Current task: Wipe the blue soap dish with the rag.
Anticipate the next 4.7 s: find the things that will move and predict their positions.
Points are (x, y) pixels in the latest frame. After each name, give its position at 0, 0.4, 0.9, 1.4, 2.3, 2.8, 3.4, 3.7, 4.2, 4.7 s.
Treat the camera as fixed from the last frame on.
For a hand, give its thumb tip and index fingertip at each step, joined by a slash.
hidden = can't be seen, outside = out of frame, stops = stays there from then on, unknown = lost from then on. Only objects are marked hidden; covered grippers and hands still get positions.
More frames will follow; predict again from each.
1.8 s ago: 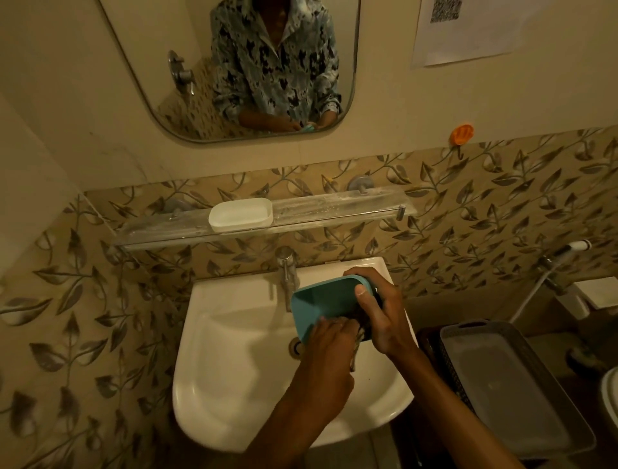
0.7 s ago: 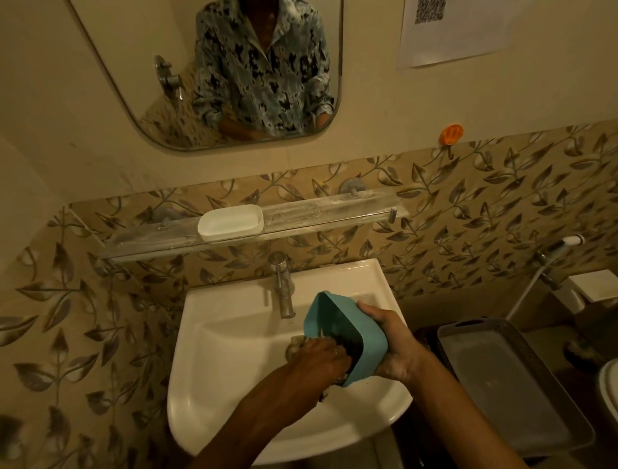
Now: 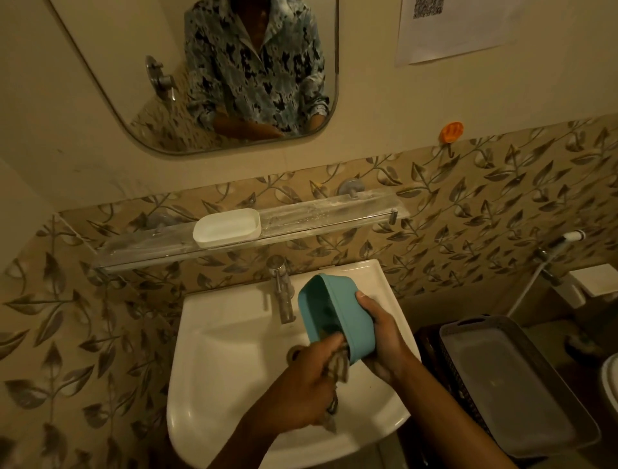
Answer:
blue soap dish: (337, 316) (342, 311) (337, 312) (341, 308) (350, 314) (340, 302) (335, 321) (347, 317) (335, 322) (333, 324)
checkered rag: (336, 371) (331, 352) (316, 358) (346, 386) (345, 389) (329, 326) (362, 353) (342, 333) (355, 346) (358, 363)
left hand: (337, 365)/(366, 349) (337, 366)/(353, 331) (321, 368)/(345, 336) (355, 354)/(365, 317) (370, 368)/(364, 328) (334, 387)/(343, 339) (366, 375)/(383, 326) (333, 365)/(350, 320) (352, 379)/(367, 331) (358, 372)/(375, 332)
right hand: (354, 296)/(334, 300) (362, 290)/(341, 292) (356, 290)/(338, 293) (363, 283)/(349, 269) (374, 294)/(358, 273) (402, 292)/(330, 290) (376, 312)/(339, 302) (383, 295)/(345, 286) (370, 298)/(329, 286) (363, 304)/(328, 287)

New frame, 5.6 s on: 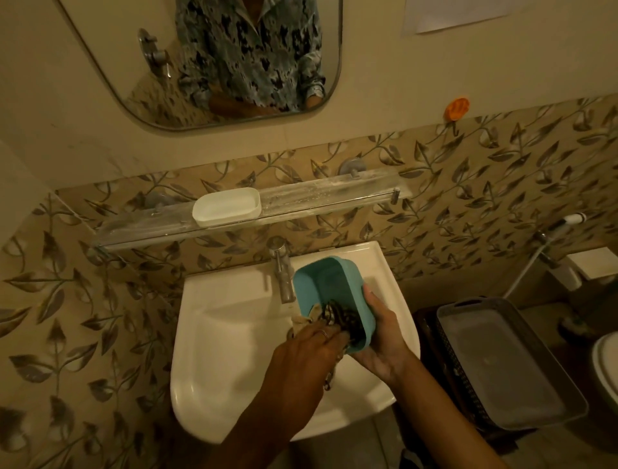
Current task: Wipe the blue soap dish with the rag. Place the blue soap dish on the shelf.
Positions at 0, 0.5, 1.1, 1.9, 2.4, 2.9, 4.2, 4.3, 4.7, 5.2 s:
blue soap dish: (334, 300) (342, 293) (344, 294) (355, 285) (340, 323) (342, 305) (351, 301) (352, 300) (330, 278) (302, 211)
checkered rag: (333, 324) (357, 356) (367, 359) (322, 318) (313, 287) (318, 349) (251, 258) stops
left hand: (331, 379)/(356, 330) (365, 354)/(381, 323) (364, 362)/(377, 315) (329, 345)/(330, 299) (316, 289)/(323, 263) (322, 305)/(327, 296) (265, 281)/(259, 260) (261, 293)/(257, 266) (271, 292)/(276, 285) (275, 230)/(269, 211)
right hand: (360, 288)/(321, 292) (374, 295)/(340, 288) (374, 284)/(340, 286) (360, 281)/(358, 269) (332, 312)/(336, 291) (352, 296)/(341, 282) (342, 312)/(385, 278) (343, 310)/(384, 277) (329, 293)/(355, 258) (308, 237)/(334, 200)

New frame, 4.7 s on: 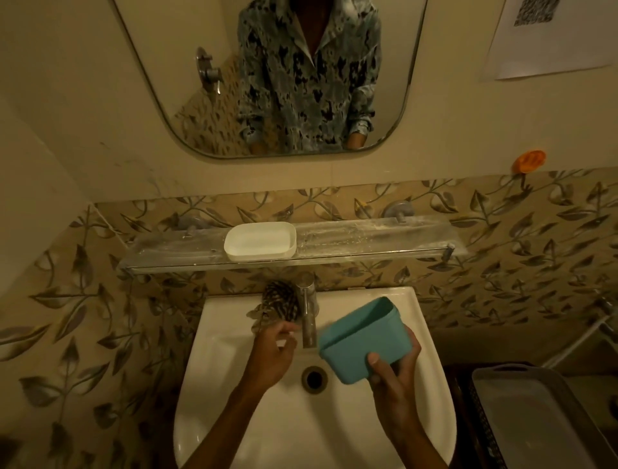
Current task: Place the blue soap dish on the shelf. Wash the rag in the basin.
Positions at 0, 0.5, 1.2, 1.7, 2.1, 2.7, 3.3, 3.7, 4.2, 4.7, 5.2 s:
blue soap dish: (365, 339) (346, 265) (333, 222) (330, 227) stops
checkered rag: (277, 303) (277, 303) (277, 303) (277, 303) (277, 303) (282, 301) (278, 319) (303, 369) (324, 356) (329, 359) (374, 364)
left hand: (295, 337)/(301, 331) (316, 292)/(310, 263) (307, 224)/(292, 199) (303, 234)/(286, 211) (279, 296)/(285, 287) (278, 295)/(270, 287) (280, 312)/(273, 311) (303, 330)/(298, 327) (302, 319)/(296, 322) (305, 313)/(304, 299) (363, 356)/(356, 348)
right hand: (364, 362)/(396, 319) (349, 297)/(382, 255) (348, 241)/(360, 210) (341, 251)/(355, 218) (353, 283)/(367, 248) (347, 376)/(350, 352) (325, 361)/(331, 337) (298, 362)/(307, 312) (351, 323)/(364, 326) (366, 310)/(364, 307) (369, 297)/(381, 283)

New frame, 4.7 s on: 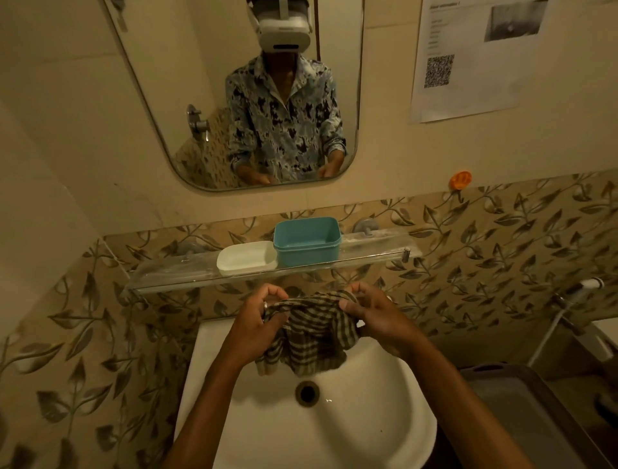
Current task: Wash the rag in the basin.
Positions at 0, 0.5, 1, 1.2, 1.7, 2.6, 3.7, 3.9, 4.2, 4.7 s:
checkered rag: (309, 332) (344, 335) (322, 365) (313, 378) (355, 358) (586, 374) (533, 391) (529, 412) (527, 425) (527, 431)
left hand: (290, 310)/(289, 297) (340, 339)/(334, 334) (315, 309)/(320, 323) (327, 312)/(330, 328) (347, 351)/(335, 349) (535, 357)/(526, 364) (528, 418)/(528, 418) (542, 462)/(542, 467) outside outside
right hand: (340, 302)/(339, 301) (343, 293)/(352, 282) (341, 323)/(345, 323) (326, 345)/(324, 329) (377, 315)/(371, 321) (593, 359)/(593, 361) (566, 429)/(566, 430) (570, 455)/(572, 457) outside/(565, 466) outside

